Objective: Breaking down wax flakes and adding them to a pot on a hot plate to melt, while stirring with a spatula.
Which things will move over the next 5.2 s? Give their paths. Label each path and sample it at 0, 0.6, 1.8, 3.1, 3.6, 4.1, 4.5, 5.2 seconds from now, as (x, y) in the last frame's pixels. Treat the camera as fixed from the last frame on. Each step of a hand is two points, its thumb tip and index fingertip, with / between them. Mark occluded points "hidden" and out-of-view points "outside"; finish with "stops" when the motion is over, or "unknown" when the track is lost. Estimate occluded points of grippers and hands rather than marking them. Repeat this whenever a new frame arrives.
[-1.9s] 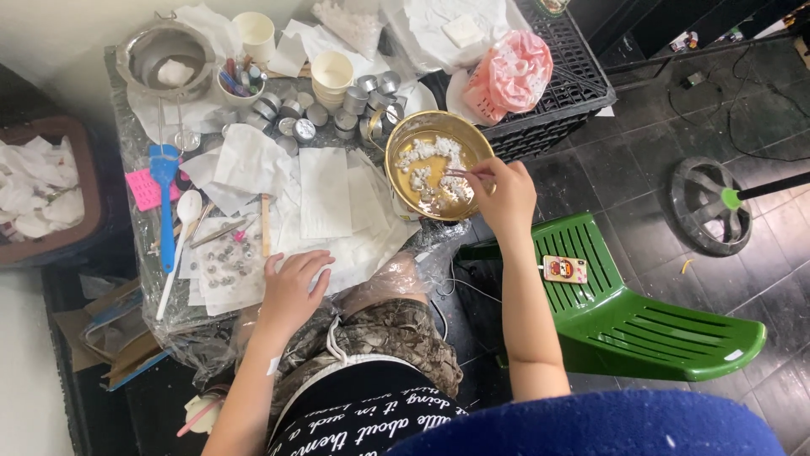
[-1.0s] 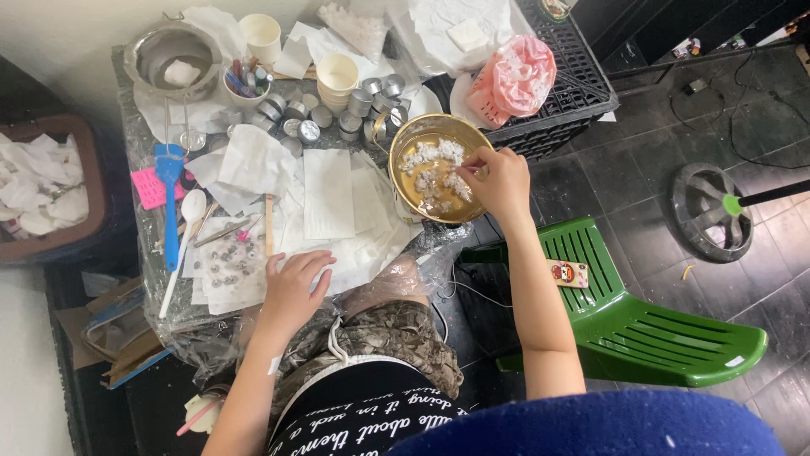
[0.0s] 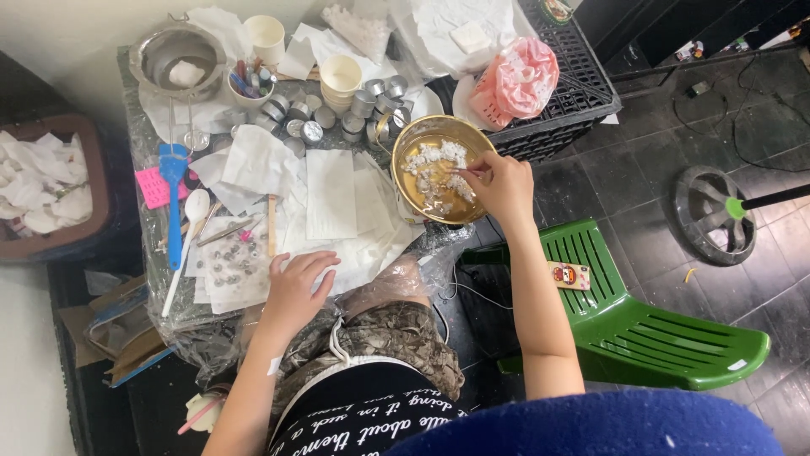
blue silicone spatula: (173, 195) (173, 195) (173, 195) (173, 195) (182, 197) (170, 189) (328, 199) (417, 221)
left hand: (333, 275)/(337, 264) (332, 276)/(336, 265) (322, 278)/(325, 268) (263, 267)/(263, 260) (198, 225)/(177, 220) (186, 230)/(186, 231) (311, 245)/(314, 240) (391, 247)/(392, 241)
right hand: (459, 175)/(474, 173) (473, 162)/(476, 164) (480, 178)/(488, 175) (272, 272)/(277, 266) (283, 257)/(284, 245) (292, 252)/(291, 242) (371, 223)/(375, 206) (450, 186)/(452, 164)

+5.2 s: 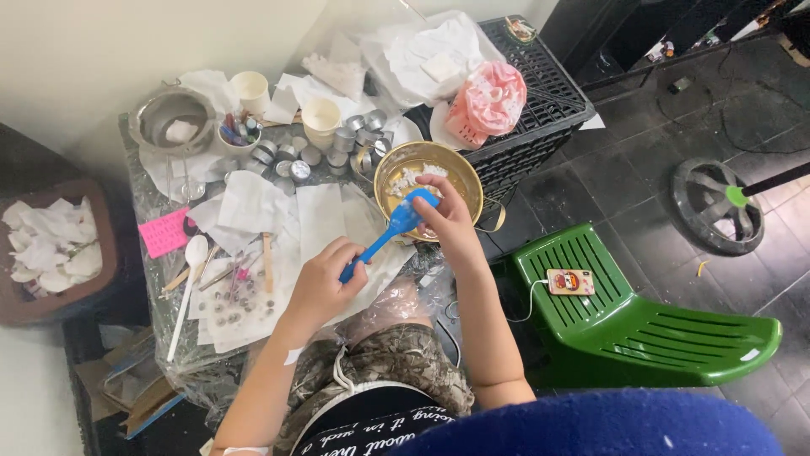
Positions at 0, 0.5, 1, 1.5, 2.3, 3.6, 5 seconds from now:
blue silicone spatula: (386, 236) (391, 237) (388, 225) (398, 206) (396, 184) (389, 173) (402, 171)
left hand: (363, 263)/(365, 257) (379, 260)/(367, 254) (371, 250)/(359, 247) (379, 226)/(362, 224) (377, 205)/(366, 204) (372, 198)/(363, 196) (382, 203)/(369, 201)
right hand: (417, 200)/(418, 179) (427, 197)/(413, 190) (426, 203)/(414, 187) (429, 190)/(430, 181) (436, 184)/(435, 177) (416, 175)/(419, 159) (418, 172)/(424, 169)

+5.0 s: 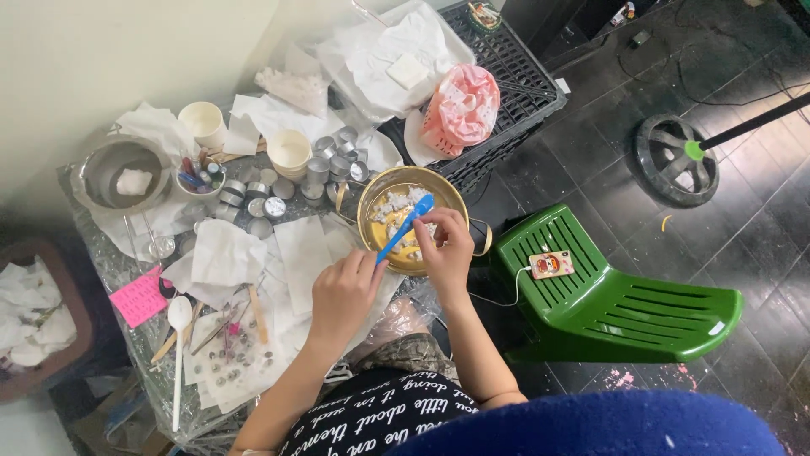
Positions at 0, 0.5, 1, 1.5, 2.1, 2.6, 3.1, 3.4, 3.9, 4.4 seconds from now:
blue silicone spatula: (401, 232) (401, 232) (396, 234) (392, 241) stops
left hand: (384, 264)/(370, 264) (381, 264)/(369, 262) (376, 263)/(364, 261) (376, 268)/(362, 267) (368, 270)/(358, 267) (366, 274)/(357, 266) (363, 271)/(352, 269) (360, 273)/(351, 269) (359, 270)/(351, 265) (346, 273)/(366, 244)
right hand: (415, 224)/(421, 221) (402, 246)/(404, 242) (413, 222)/(420, 211) (413, 220)/(417, 213) (414, 225)/(423, 211) (415, 221)/(421, 217) (412, 227)/(415, 216) (406, 231)/(407, 222) (430, 217)/(430, 212) (432, 223)/(430, 207)

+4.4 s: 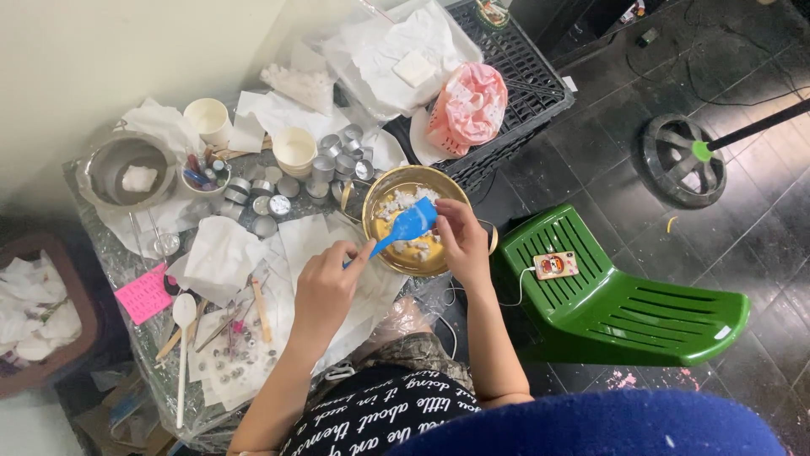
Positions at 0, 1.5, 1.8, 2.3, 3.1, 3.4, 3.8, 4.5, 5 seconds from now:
blue silicone spatula: (392, 236) (395, 242) (395, 243) (394, 243) (391, 243) (389, 245) (391, 249) (389, 252) (393, 259)
left hand: (351, 269)/(371, 241) (381, 262)/(371, 259) (381, 264)/(372, 262) (379, 266)/(370, 262) (380, 269)/(373, 265) (376, 268)/(369, 265) (380, 272)/(372, 266) (376, 272)/(369, 272) (378, 278)/(372, 276)
right hand: (438, 220)/(437, 204) (427, 238)/(436, 206) (425, 242)/(430, 210) (425, 234)/(432, 215) (423, 230)/(425, 221) (422, 238)/(423, 215) (428, 232)/(427, 222) (423, 240)/(420, 225) (424, 228)/(426, 222)

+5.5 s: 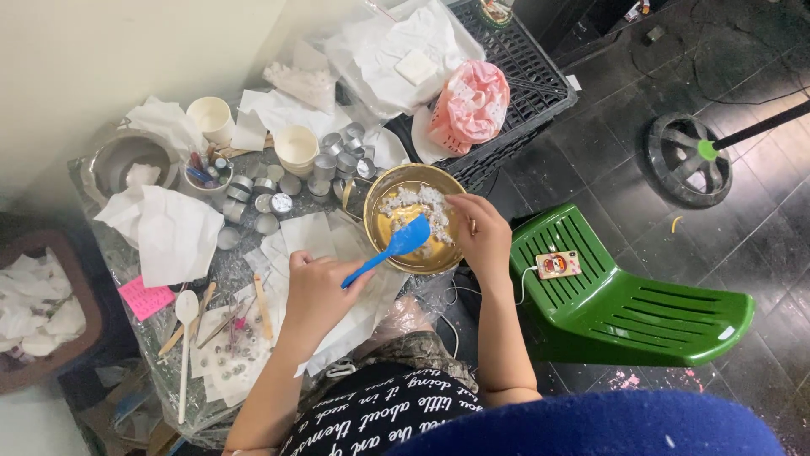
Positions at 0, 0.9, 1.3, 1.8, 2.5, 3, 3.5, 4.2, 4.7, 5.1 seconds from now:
blue silicone spatula: (389, 252) (389, 246) (389, 242) (396, 251) (435, 252) (440, 258) (460, 253) (485, 220) (458, 221) (462, 218)
creased white paper tissue: (168, 233) (168, 233) (168, 233) (168, 233) (168, 233) (191, 249) (284, 112) (277, 104) stops
left hand: (373, 274)/(366, 272) (372, 266)/(362, 264) (370, 265)/(360, 261) (376, 273)/(366, 268) (294, 256)/(277, 228) (193, 252)/(182, 251) (275, 136)/(267, 124) (346, 201)/(346, 178) (355, 229)/(352, 209) (357, 233)/(345, 215)
right hand: (455, 208)/(451, 199) (408, 238)/(409, 231) (434, 226)/(433, 214) (427, 223)/(428, 216) (425, 268)/(418, 252) (429, 269)/(427, 264) (450, 262)/(443, 255) (491, 213)/(490, 215) (466, 218)/(469, 214) (468, 219)/(476, 219)

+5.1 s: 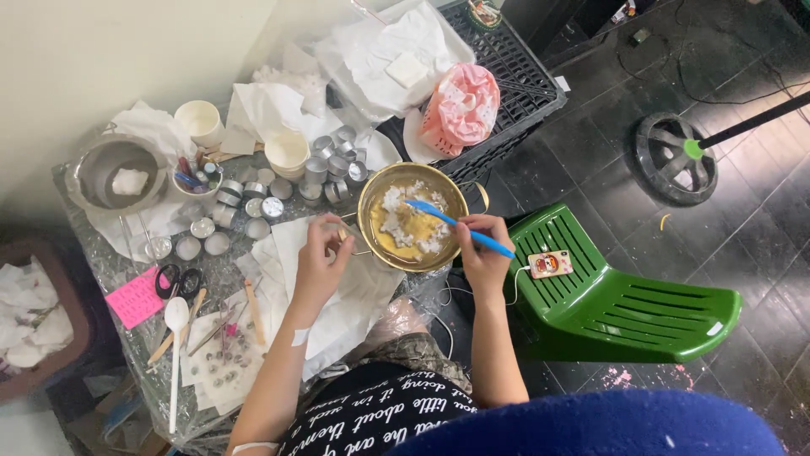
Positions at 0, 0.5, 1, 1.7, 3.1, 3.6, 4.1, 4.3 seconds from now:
blue silicone spatula: (456, 224) (440, 234) (426, 231) (439, 225) (441, 185) (453, 188) (440, 211) (445, 198)
left hand: (352, 240)/(339, 223) (350, 239)/(337, 222) (353, 242)/(350, 236) (352, 242)/(356, 250) (350, 243)/(355, 253) stops
right hand: (462, 225)/(469, 225) (444, 232)/(453, 235) (430, 231)/(437, 231) (437, 223)/(446, 225) (444, 173)/(459, 169) (457, 175)/(470, 172) (444, 197)/(453, 194) (445, 190)/(454, 186)

